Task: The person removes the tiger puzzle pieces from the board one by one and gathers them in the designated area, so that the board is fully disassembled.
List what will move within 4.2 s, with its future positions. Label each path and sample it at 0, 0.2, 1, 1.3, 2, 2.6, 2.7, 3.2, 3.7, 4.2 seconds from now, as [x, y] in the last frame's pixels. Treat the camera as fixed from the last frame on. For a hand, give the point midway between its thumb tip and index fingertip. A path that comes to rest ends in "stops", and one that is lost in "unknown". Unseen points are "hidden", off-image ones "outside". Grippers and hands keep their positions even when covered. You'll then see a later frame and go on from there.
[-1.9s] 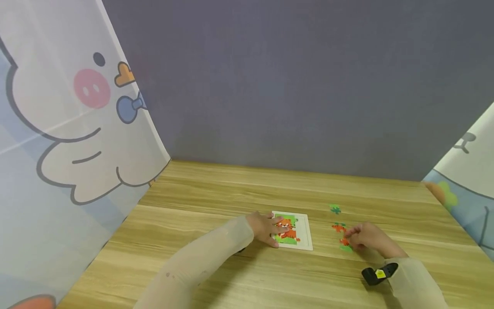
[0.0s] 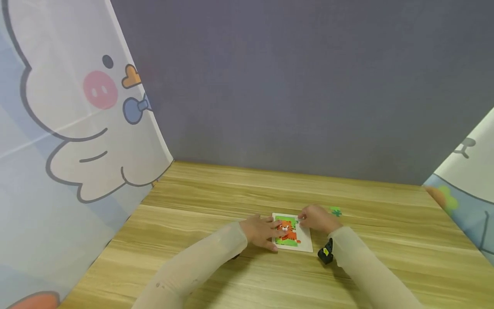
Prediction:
green puzzle piece with orange tiger ear: [292, 221] [292, 221] [292, 220] [291, 220] [292, 220] [291, 220] [291, 220] [294, 214] [308, 214] [327, 211]
right hand: [302, 227] [301, 228] [300, 229] [299, 229] [299, 229] [297, 225] [296, 224] [303, 221] [316, 217] [335, 215]

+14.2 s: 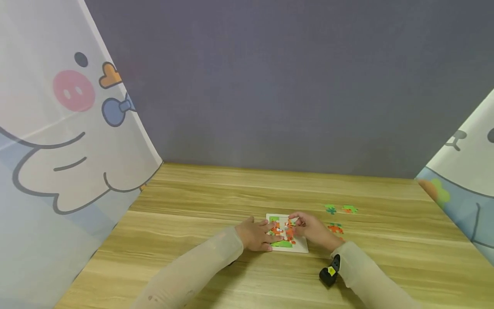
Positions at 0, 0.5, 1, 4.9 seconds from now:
orange puzzle piece with tiger face: [290, 229] [299, 229] [310, 231] hidden
right hand: [291, 229] [301, 229] [313, 230] unknown

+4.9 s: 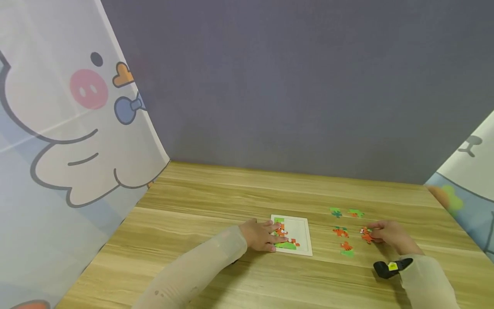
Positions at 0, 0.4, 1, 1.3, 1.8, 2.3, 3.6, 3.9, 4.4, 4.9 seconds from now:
left hand: [283, 252] [284, 252] [283, 252] [283, 250] [283, 239] [283, 235] [282, 239] [281, 239] unknown

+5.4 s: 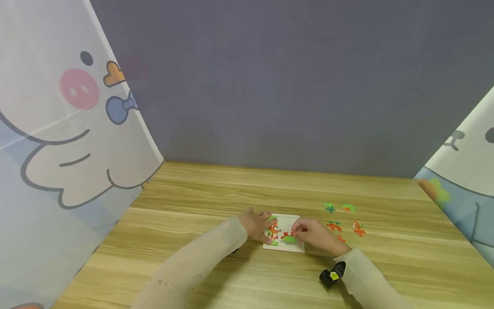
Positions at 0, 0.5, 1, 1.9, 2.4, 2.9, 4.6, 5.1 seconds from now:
puzzle piece with orange tiger legs and green grass: [289, 238] [302, 236] [312, 234] [335, 238] [345, 239] [352, 240] hidden [365, 247]
right hand: [295, 241] [308, 238] [319, 235] [344, 238] [355, 237] [363, 237] unknown

